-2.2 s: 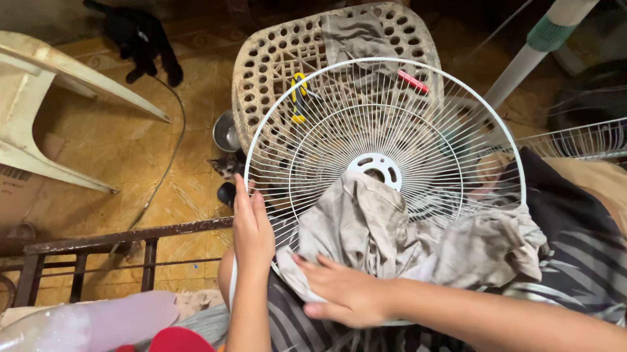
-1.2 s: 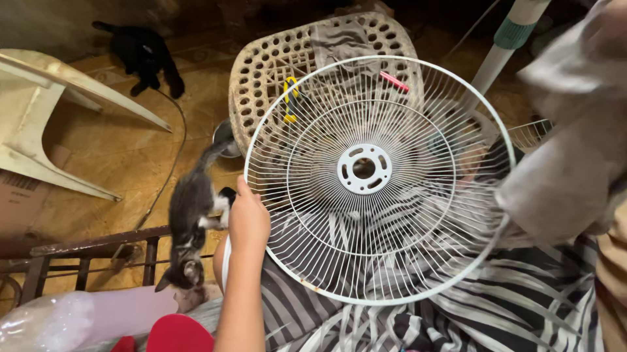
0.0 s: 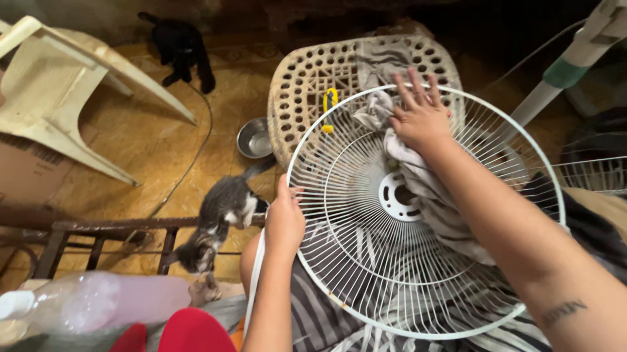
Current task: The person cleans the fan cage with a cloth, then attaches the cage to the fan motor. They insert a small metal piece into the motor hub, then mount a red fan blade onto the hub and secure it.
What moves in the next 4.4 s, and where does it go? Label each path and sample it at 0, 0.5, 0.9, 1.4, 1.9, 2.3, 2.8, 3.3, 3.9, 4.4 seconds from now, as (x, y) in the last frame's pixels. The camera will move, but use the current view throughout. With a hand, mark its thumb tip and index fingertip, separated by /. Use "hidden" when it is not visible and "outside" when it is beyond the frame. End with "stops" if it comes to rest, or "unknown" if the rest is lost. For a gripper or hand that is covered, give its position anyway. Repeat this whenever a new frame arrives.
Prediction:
large light grey cloth: (423, 181) (473, 187) (452, 194) (510, 214) (487, 197) (506, 227) (468, 225) (438, 226) (360, 313) (387, 265)
left hand: (294, 201)/(285, 173) (288, 198)/(285, 167) (289, 198)/(287, 167) (293, 194)/(288, 164) (289, 198)/(283, 166) (292, 199)/(286, 165) (290, 198)/(286, 165) (300, 191)/(295, 164) (300, 195)/(290, 162) (303, 186)/(292, 162)
right hand: (392, 121)/(396, 106) (502, 128)/(498, 134) (395, 152)/(398, 121) (425, 239)/(407, 238) (386, 161)/(399, 116) (421, 214)/(410, 203) (445, 170)/(438, 139) (470, 183)/(465, 160) (371, 272)/(345, 255) (350, 180)/(334, 151)

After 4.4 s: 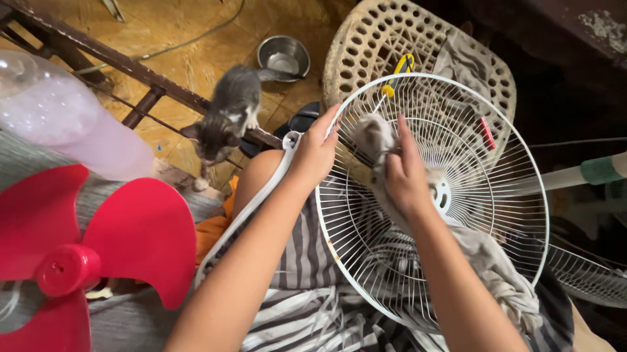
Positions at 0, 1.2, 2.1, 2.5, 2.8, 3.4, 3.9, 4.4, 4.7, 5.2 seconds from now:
white wire fan cage: (431, 196) (433, 182) (429, 179) (475, 161) (551, 139) outside outside outside outside outside
large light grey cloth: (460, 244) (550, 285) (544, 294) stops
left hand: (334, 134)/(337, 106) (324, 126)/(337, 90) (330, 115)/(336, 104) (396, 32)/(408, 16) outside (603, 60)/(603, 38) (614, 24)/(619, 28) outside outside outside
right hand: (390, 154)/(393, 117) (491, 309)/(502, 308) outside outside outside outside outside outside outside outside

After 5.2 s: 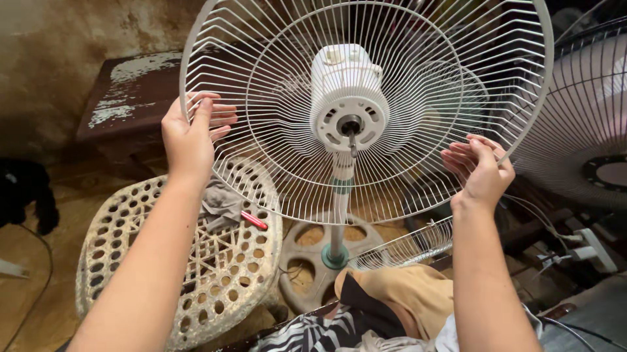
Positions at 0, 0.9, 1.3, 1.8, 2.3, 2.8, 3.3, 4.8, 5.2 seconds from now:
white wire fan cage: (350, 124) (350, 123) (353, 118) (356, 114) (346, 112) (345, 110) (343, 115) (335, 122) (339, 141)
left hand: (206, 96)/(215, 98) (208, 98)/(186, 77) (353, 158)/(348, 118) (348, 142)/(351, 115) (340, 129)/(343, 110) (350, 139)/(344, 109) (326, 156)/(331, 121) (333, 186)/(332, 143) (201, 289)/(182, 254)
right hand: (476, 142)/(472, 136) (470, 136)/(469, 135) (469, 139)/(466, 140) (480, 140)/(536, 133) (353, 142)/(364, 98) (348, 138)/(356, 88) (346, 151)/(361, 100) (368, 153)/(371, 114) (241, 228)/(226, 215)

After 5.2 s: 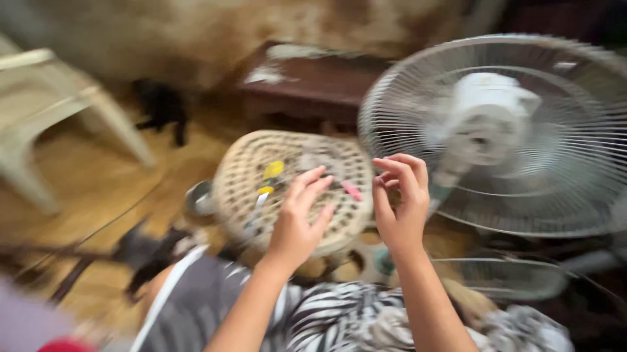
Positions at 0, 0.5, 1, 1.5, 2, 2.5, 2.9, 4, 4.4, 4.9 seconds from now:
white wire fan cage: (482, 140) (482, 140) (482, 140) (482, 140) (482, 140) (482, 140) (482, 140) (482, 140) (482, 140) (470, 133)
red fan blade: (64, 346) (64, 346) outside outside outside outside hidden hidden hidden hidden
cream plastic ring nut: hidden hidden hidden outside outside outside (382, 192) (499, 176) (496, 168) (563, 171)
left hand: (331, 208)/(330, 178) outside outside outside outside outside (264, 217)/(269, 175) (246, 256)/(246, 249) (336, 154)/(338, 140) (404, 72)/(406, 72)
right hand: (380, 177)/(379, 162) (175, 291)/(158, 288) (130, 325)/(121, 317) outside outside outside (394, 203)/(383, 168) (503, 183)/(508, 162) (493, 176)/(510, 151) (553, 180)/outside

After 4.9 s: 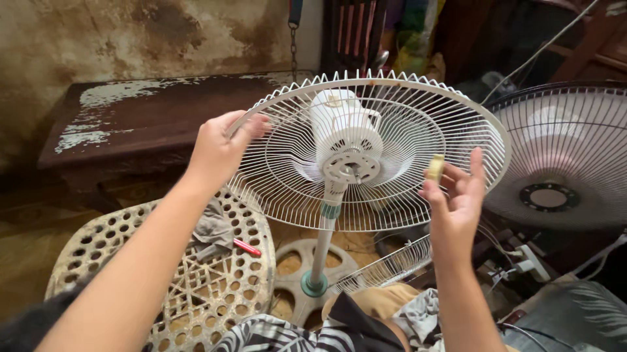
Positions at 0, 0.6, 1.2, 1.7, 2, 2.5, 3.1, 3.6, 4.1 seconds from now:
white wire fan cage: (352, 166) (350, 160) (352, 155) (348, 152) stops
cream plastic ring nut: (435, 171) (433, 132) (376, 144) (364, 184) (353, 174) (351, 161) (351, 157) (352, 156) (356, 153)
left hand: (263, 123)/(265, 120) (252, 92)/(261, 106) (255, 89)/(262, 103) (253, 87)/(258, 97) (254, 87)/(259, 98) (256, 87)/(259, 97) (256, 86)/(259, 100) (253, 86)/(258, 98) (254, 83)/(257, 95)
right hand: (433, 185)/(478, 154) (427, 143)/(464, 116) (373, 155)/(386, 124) (349, 195)/(376, 158) (341, 189)/(367, 153) (343, 173)/(363, 147) (342, 170)/(361, 147) (337, 167)/(366, 153) (341, 152)/(365, 164)

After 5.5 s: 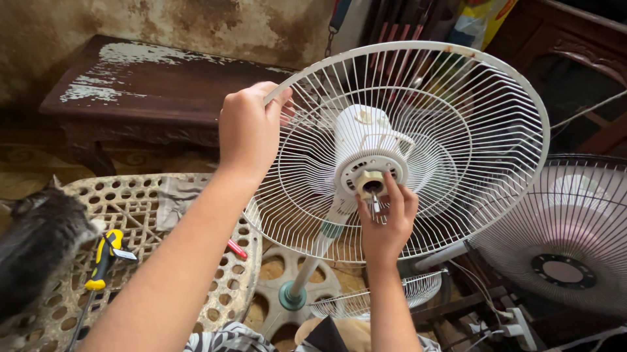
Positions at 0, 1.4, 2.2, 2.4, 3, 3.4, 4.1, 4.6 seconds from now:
white wire fan cage: (372, 176) (371, 170) (379, 160) stops
cream plastic ring nut: (372, 185) (370, 178) (374, 171) stops
left hand: (288, 85)/(289, 99) (286, 86)/(283, 87) (357, 171)/(391, 140) (357, 175)/(390, 139) (362, 187)/(387, 135) (357, 176)/(389, 134) (352, 165)/(390, 136) (358, 161)/(389, 137)
right hand: (359, 198)/(386, 172) (355, 180)/(384, 172) (359, 181)/(386, 170) (358, 187)/(376, 185) (372, 188)/(389, 180) (362, 185)/(390, 153) (360, 178)/(386, 181) (360, 179)/(388, 162)

